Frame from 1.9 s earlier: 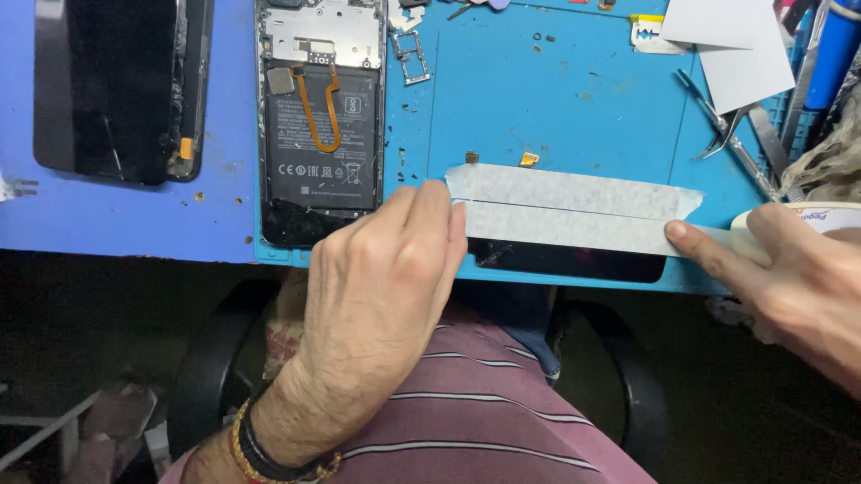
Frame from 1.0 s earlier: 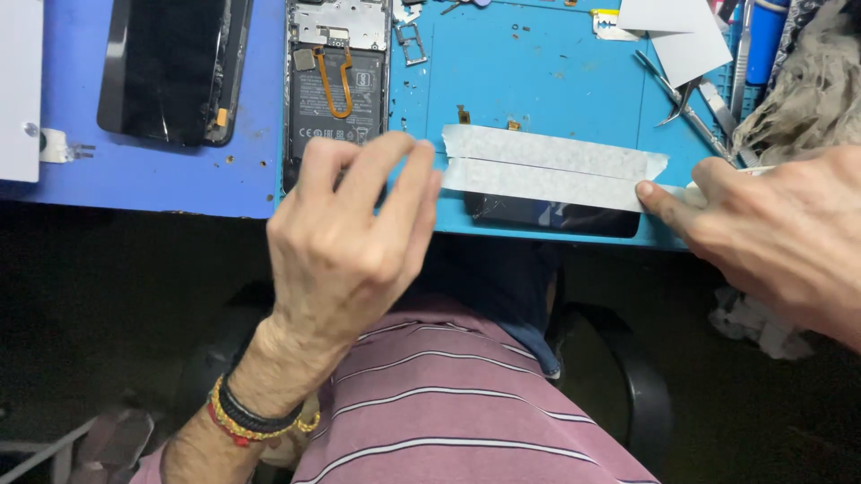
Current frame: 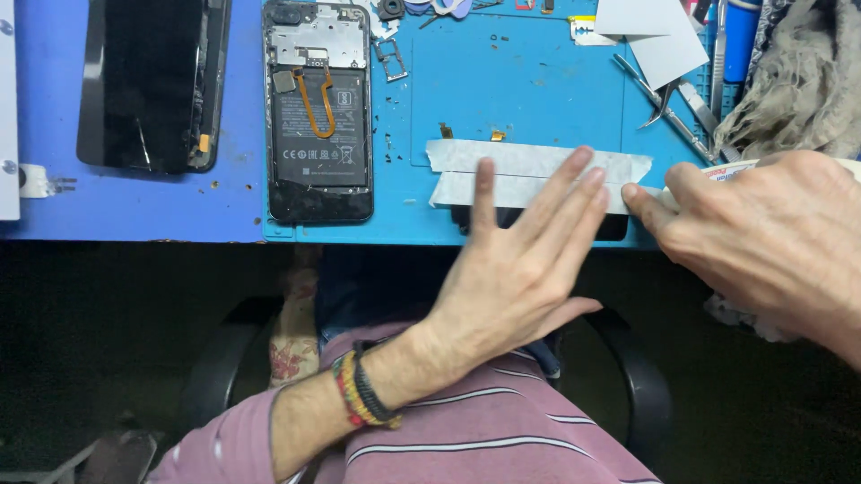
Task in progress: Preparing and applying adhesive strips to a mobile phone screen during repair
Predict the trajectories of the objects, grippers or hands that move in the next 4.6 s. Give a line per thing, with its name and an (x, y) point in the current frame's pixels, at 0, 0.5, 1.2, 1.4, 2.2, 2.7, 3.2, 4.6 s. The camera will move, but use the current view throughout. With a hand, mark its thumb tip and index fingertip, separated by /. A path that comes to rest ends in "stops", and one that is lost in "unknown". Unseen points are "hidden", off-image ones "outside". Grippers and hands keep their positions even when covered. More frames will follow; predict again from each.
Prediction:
masking tape roll: (747, 175) (759, 172) (760, 172) (760, 172) (726, 262) (750, 216) hidden (778, 200)
left hand: (593, 307)/(605, 188) (603, 310)/(602, 184) (626, 237)/(642, 175) (624, 239)/(641, 176) (634, 173)/(629, 191) (634, 186)/(653, 183) (629, 182)/(635, 196) (644, 190)/(645, 200)
right hand: (682, 233)/(632, 184) (691, 249)/(634, 186) (672, 192)/(722, 205) (673, 198)/(724, 208) (695, 194)/(730, 199) (673, 221)/(710, 206) (691, 208)/(735, 237) (664, 228)/(685, 258)

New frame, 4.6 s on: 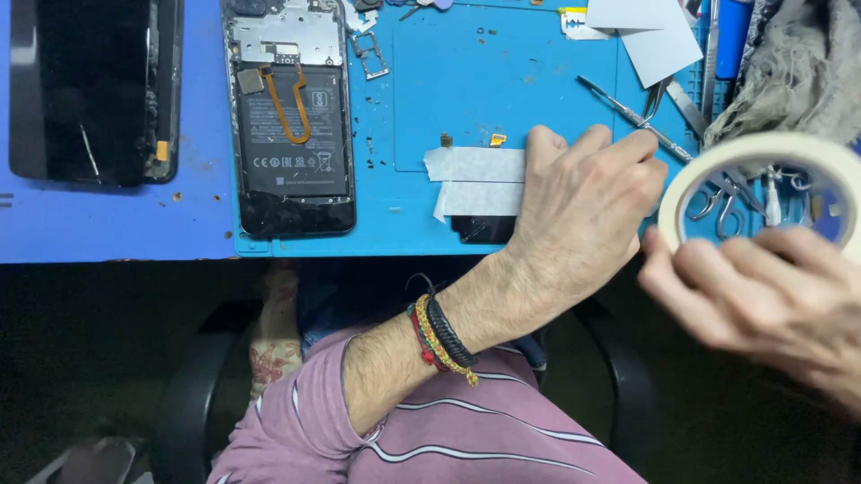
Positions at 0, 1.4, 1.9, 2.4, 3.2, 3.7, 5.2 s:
masking tape roll: (767, 204) (646, 319) (736, 262) (735, 234) (719, 230) (712, 230) (706, 234)
left hand: (633, 192)/(633, 203) (550, 317)/(530, 340) (444, 247)/(416, 286) (451, 221)/(424, 254) (444, 222)/(424, 247) stops
right hand: (652, 232)/(674, 262) (591, 373)/(569, 276) (703, 319)/(661, 259) (703, 261)/(654, 204) (675, 262)/(624, 217) (674, 265)/(618, 213) (700, 258)/(621, 210)

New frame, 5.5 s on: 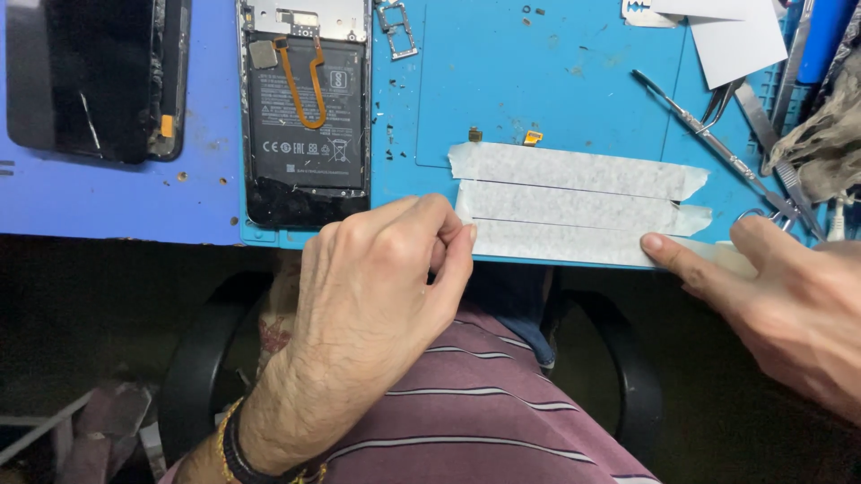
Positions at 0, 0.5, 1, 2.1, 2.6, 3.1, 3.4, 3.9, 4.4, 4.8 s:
masking tape roll: (753, 262) (751, 260) (736, 258) hidden outside outside outside outside (762, 280) hidden
left hand: (466, 233)/(435, 258) (467, 231)/(434, 250) (473, 225)/(428, 276) (603, 324)/(643, 253) (579, 337)/(610, 243) (527, 330)/(513, 248) (536, 328)/(525, 240) (603, 352)/(659, 249) (647, 309)/(685, 247) (643, 302)/(688, 241)
right hand: (752, 280)/(658, 225) (742, 282)/(653, 224) (731, 302)/(654, 222) (701, 305)/(651, 240) (701, 307)/(661, 245) (703, 305)/(656, 238) (696, 315)/(654, 242) (700, 297)/(676, 266) (703, 306)/(705, 213) (715, 253)/(776, 281)

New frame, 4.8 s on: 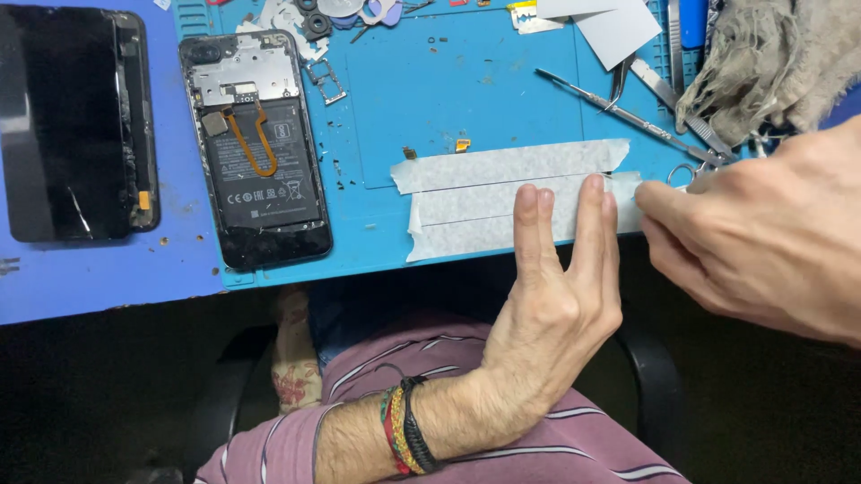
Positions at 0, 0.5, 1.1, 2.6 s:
left hand: (587, 258)/(613, 195) (582, 266)/(617, 200) (627, 256)/(598, 196) (613, 207)/(618, 197)
right hand: (647, 202)/(707, 215) (677, 200)/(714, 197) (676, 195)/(718, 208) (702, 215)/(692, 243)

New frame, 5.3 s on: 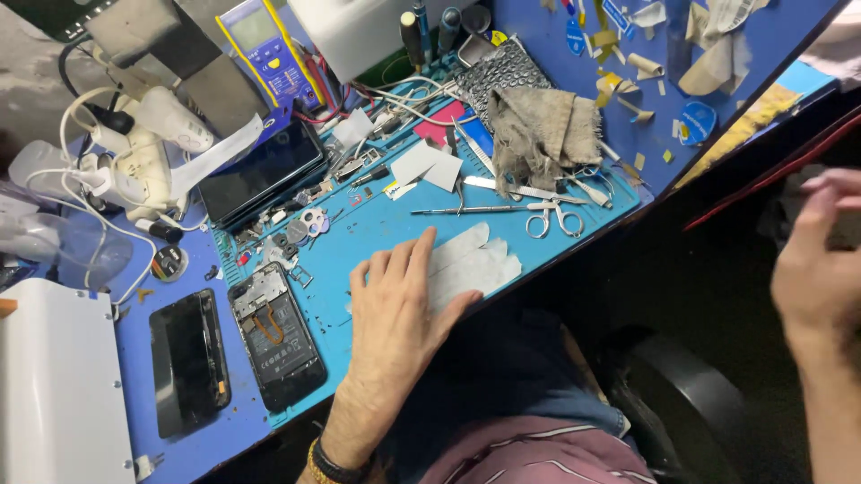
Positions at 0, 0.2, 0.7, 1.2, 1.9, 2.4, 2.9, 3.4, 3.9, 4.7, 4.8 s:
phone screen panel: (437, 277) (441, 275) (376, 261) (399, 338) (404, 339) (401, 366) (410, 339) (413, 332) (418, 344) stops
small metal scissors: (554, 215) (554, 215) (554, 215) (510, 190) (562, 158) (562, 280) (492, 258) (488, 274) (483, 285) stops
left hand: (477, 296)/(432, 232) (481, 294)/(434, 220) (379, 253)/(367, 212) (342, 305)/(366, 263) (362, 300)/(390, 286) (383, 314)/(411, 302) (399, 295)/(420, 287) (405, 295)/(426, 290) (411, 302)/(422, 303) (413, 305)/(428, 307) (413, 304)/(428, 308)

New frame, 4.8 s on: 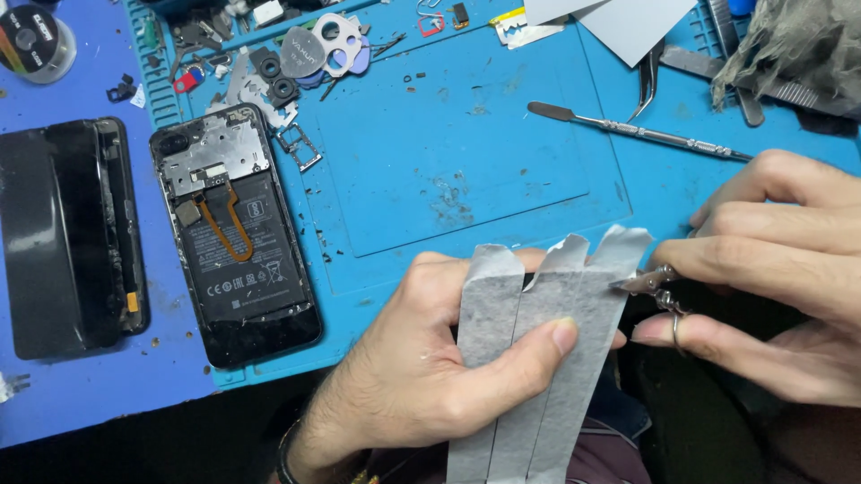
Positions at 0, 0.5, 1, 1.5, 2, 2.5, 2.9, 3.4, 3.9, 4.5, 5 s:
phone screen panel: (530, 384) (529, 387) (522, 394) (524, 396) (503, 430) (488, 435) (491, 436) (489, 433) (495, 428) (484, 430) (487, 431)
small metal scissors: (658, 288) (661, 283) (654, 301) (662, 292) (659, 323) (675, 321) (675, 305) (677, 284) (661, 314) (661, 323) (660, 324)
left hand: (571, 329)/(591, 340) (569, 334)/(577, 343) (564, 345)/(513, 364) (565, 345)/(530, 364) (555, 377)/(556, 383) (545, 382)/(488, 391) (552, 380)/(495, 393) (517, 330)/(582, 397) (562, 387)/(500, 391) (554, 392)/(499, 395) (558, 398)/(489, 394)
right hand: (640, 339)/(643, 271) (647, 337)/(643, 271) (629, 360)/(637, 286) (646, 348)/(633, 277) (645, 380)/(650, 291) (665, 380)/(675, 285) (677, 365)/(686, 287) (681, 343)/(678, 272) (656, 372)/(660, 292) (632, 372)/(664, 300) (627, 374)/(636, 306)

